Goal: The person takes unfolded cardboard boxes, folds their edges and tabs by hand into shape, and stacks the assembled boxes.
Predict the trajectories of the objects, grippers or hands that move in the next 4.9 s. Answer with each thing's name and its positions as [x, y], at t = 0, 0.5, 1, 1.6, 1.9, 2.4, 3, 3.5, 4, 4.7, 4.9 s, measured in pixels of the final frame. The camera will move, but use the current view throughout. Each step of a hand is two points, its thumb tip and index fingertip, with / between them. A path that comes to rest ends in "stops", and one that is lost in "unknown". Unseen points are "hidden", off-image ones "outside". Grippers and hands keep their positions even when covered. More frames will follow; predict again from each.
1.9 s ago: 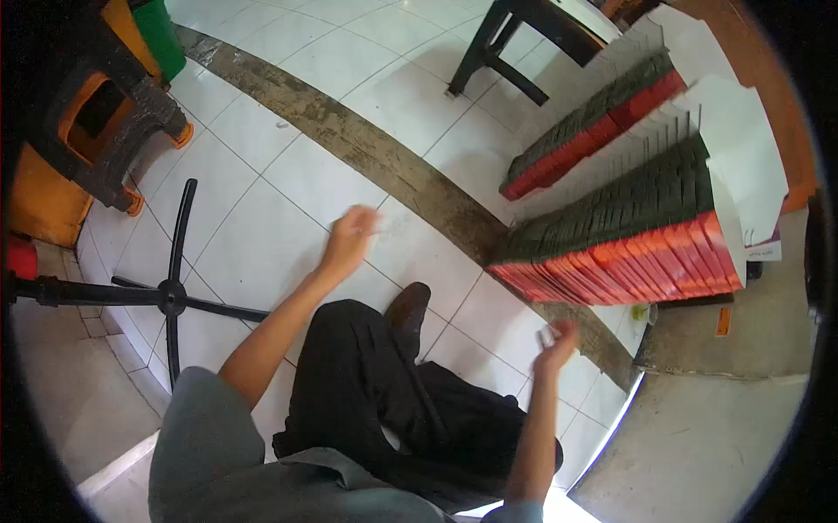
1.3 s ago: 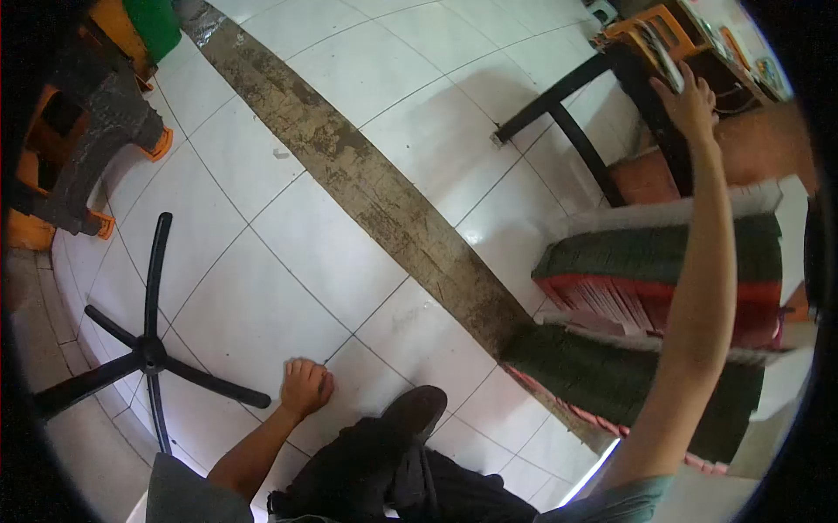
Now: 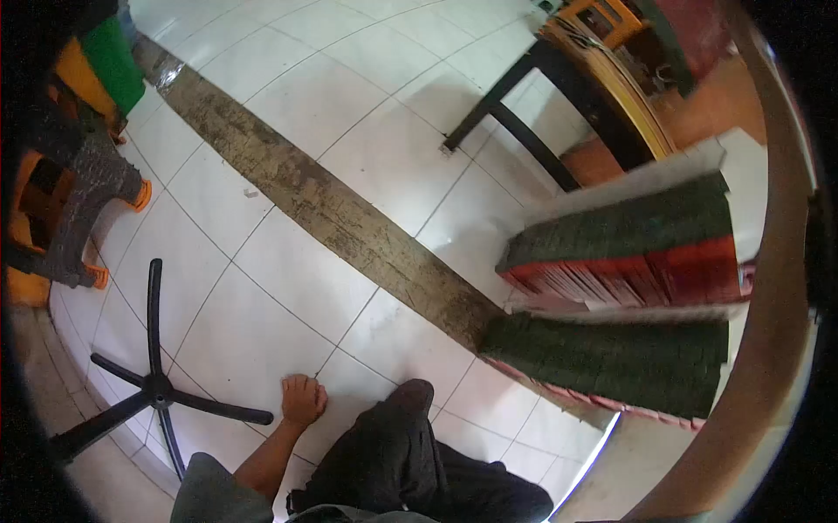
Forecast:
bundle of flat cardboard box blanks: [687, 37] outside outside [381, 492] [383, 496] [391, 513] [388, 502] [370, 512] [429, 515] [434, 497] [426, 502]
left hand: [320, 388]/[313, 385] [324, 393]/[319, 395] outside/[358, 511] [319, 509]/[315, 495] [297, 506]/[306, 491] [288, 515]/[310, 504] [344, 504]/[331, 488] [297, 488]/[318, 483] [343, 507]/[341, 486] outside outside/[377, 518]

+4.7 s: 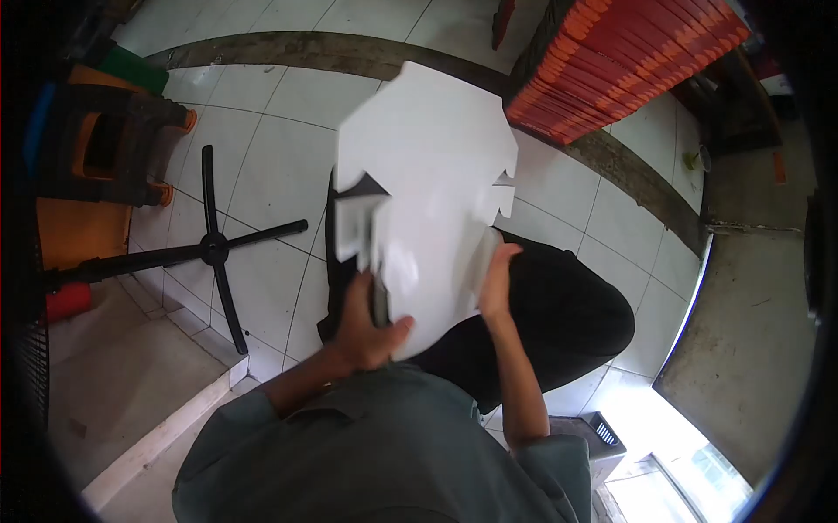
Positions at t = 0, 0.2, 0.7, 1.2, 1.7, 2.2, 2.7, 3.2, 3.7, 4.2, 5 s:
bundle of flat cardboard box blanks: [426, 209] [417, 217] [423, 228] [409, 239] [389, 229] [347, 197] [358, 211] [364, 208] [360, 207] [348, 192] [349, 166]
left hand: [404, 320]/[386, 258] [360, 298]/[355, 247] [280, 223]/[319, 221] [279, 232]/[305, 229] [312, 278]/[329, 266] [298, 174]/[299, 180] [362, 337]/[367, 295] [327, 312]/[336, 275] [313, 311]/[324, 282] [356, 307]/[342, 282] [357, 255]/[347, 239]
right hand: [498, 239]/[481, 234] [539, 238]/[499, 237] [529, 248]/[507, 239] [504, 250]/[479, 247] [449, 207]/[443, 223] [369, 222]/[388, 193] [404, 243]/[430, 211] [403, 321]/[395, 277] [411, 307]/[407, 283] [411, 283]/[409, 275] [371, 241]/[382, 220]

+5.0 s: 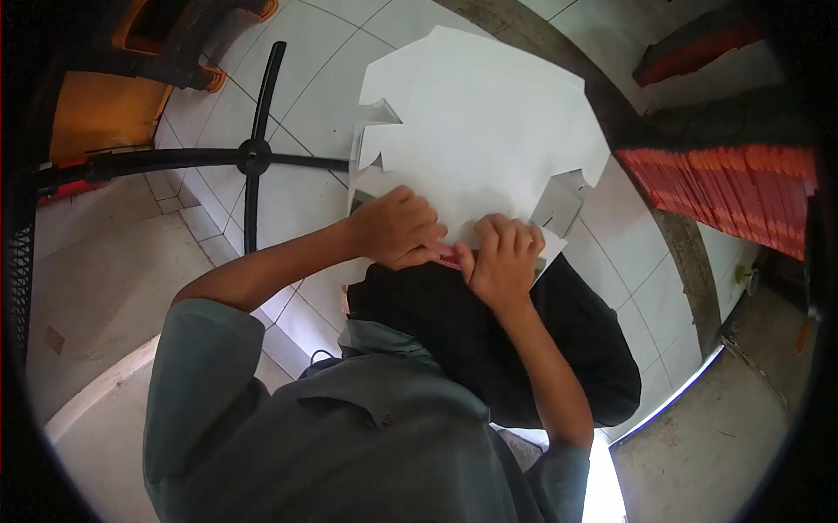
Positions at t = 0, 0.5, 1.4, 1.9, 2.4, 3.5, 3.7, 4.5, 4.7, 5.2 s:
bundle of flat cardboard box blanks: [471, 150] [461, 184] [540, 271] stops
red and green cardboard box: hidden hidden [491, 298] [520, 460] [599, 489] [681, 497] [668, 507] [646, 461] [634, 487] [670, 428]
left hand: [437, 253]/[433, 231] [423, 308]/[421, 287] [402, 476]/outside [485, 450]/[537, 466] [527, 481]/[575, 466] [673, 491]/[689, 464] [660, 495]/[674, 475] [558, 466]/[575, 470] [684, 413]/[650, 427] [661, 445]/[652, 458]
right hand: [458, 244]/[481, 227] [454, 318]/[455, 296] [486, 401]/[495, 395] [522, 487]/[536, 492] outside outside outside outside [589, 511]/outside outside/[625, 493]

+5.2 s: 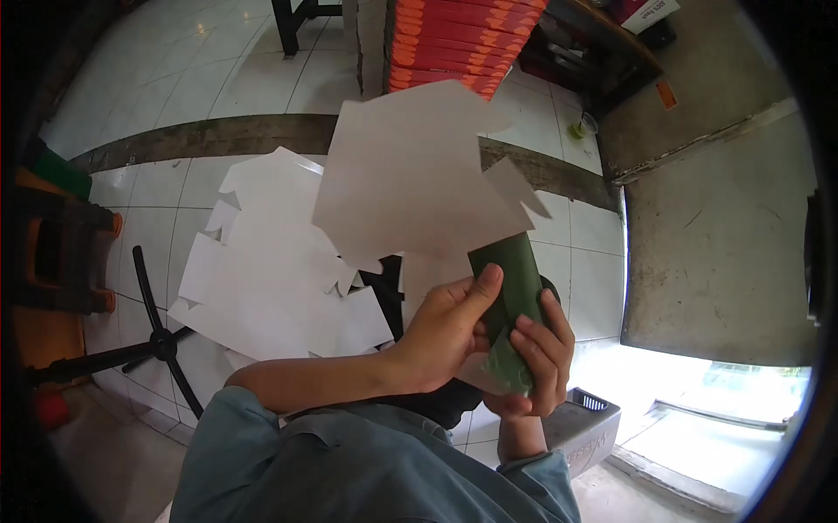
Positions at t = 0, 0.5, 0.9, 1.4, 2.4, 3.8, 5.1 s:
bundle of flat cardboard box blanks: [272, 268] [272, 268] [272, 268] [272, 268] [272, 268] [272, 278] [278, 287]
red and green cardboard box: [458, 248] [490, 198] [515, 276] [513, 311] outside outside outside
left hand: [486, 268]/[519, 288] [499, 302]/[510, 306] [466, 325]/[469, 246] [422, 347]/[440, 237] outside [221, 181]/[223, 175] [405, 325]/[431, 304]
right hand: [514, 398]/[516, 333] [533, 349]/[558, 288] [556, 339]/[578, 275] [579, 364]/[572, 309] outside [292, 369]/[270, 344] [461, 373]/[511, 329]

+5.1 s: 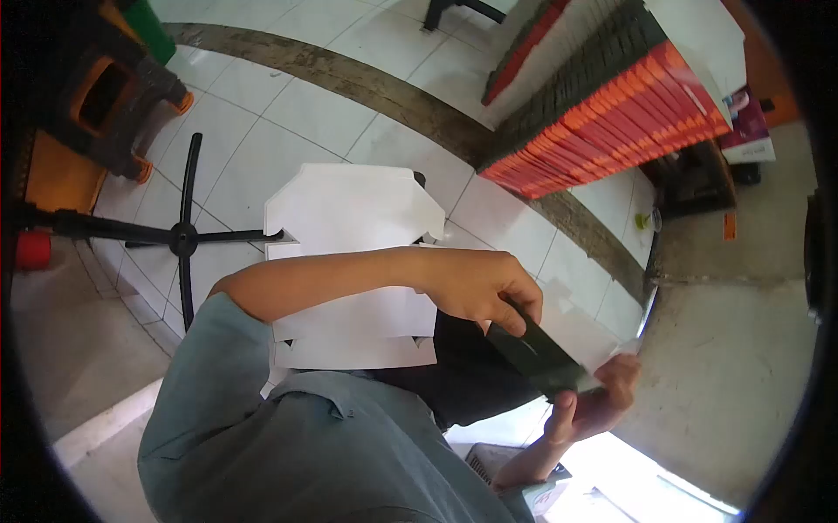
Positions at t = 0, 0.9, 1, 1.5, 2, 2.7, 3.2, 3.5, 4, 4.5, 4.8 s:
red and green cardboard box: [543, 346] [622, 311] [625, 317] [601, 311] [603, 317] [591, 294] [616, 301] [635, 327] [637, 330] [766, 189] hidden
left hand: [512, 339]/[534, 329] [615, 293]/[616, 281] [622, 302]/[624, 289] [594, 327]/[604, 319] [500, 375]/[525, 373] [576, 316]/[583, 318] [563, 348]/[571, 342] [580, 320]/[600, 268] [591, 347]/[624, 274] [686, 315]/[726, 205] unknown
right hand: [558, 393]/[598, 371] [529, 385]/[582, 377] [547, 375]/[600, 364] [575, 343]/[611, 338] [638, 396]/[693, 350] [550, 388]/[591, 347] [643, 393]/[653, 336] [629, 348]/[647, 315] [647, 373]/[639, 341] [753, 358]/[764, 333] [797, 152]/[792, 152]

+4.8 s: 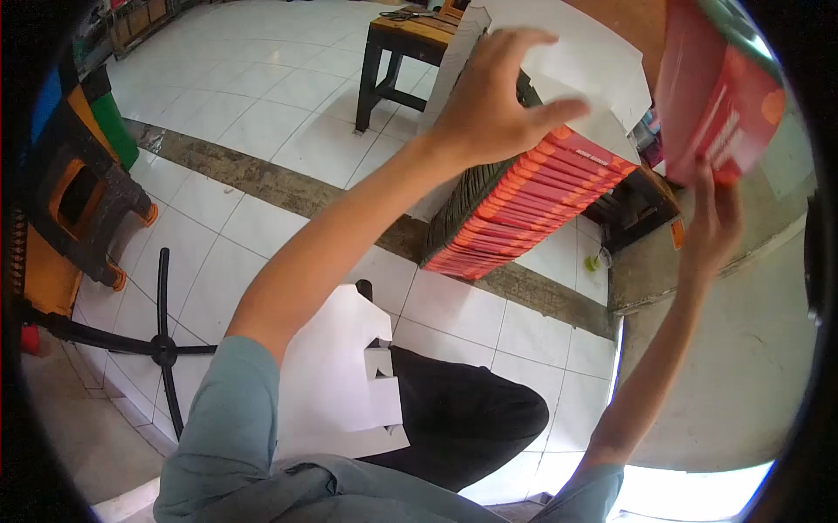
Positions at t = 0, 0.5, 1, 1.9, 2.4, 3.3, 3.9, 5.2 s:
red and green cardboard box: [717, 92] [572, 78] [569, 79] [542, 152] [542, 152] [542, 152] hidden hidden
red and green cardboard box: hidden hidden hidden hidden hidden [412, 429] [454, 430] [483, 379]
left hand: [578, 138]/[555, 41] [557, 164]/[533, 97] [552, 154]/[550, 101] [277, 322]/[276, 314] [262, 359]/[263, 348] [388, 445]/[412, 413] [451, 419]/[475, 374] [497, 411]/[507, 404]
right hand: [702, 165]/[697, 167] [623, 136]/[628, 140] [562, 122]/[574, 116] [326, 462]/[314, 444] [321, 456]/[316, 445] [411, 498]/[424, 493] [481, 435]/[486, 405] [496, 420]/[513, 408]

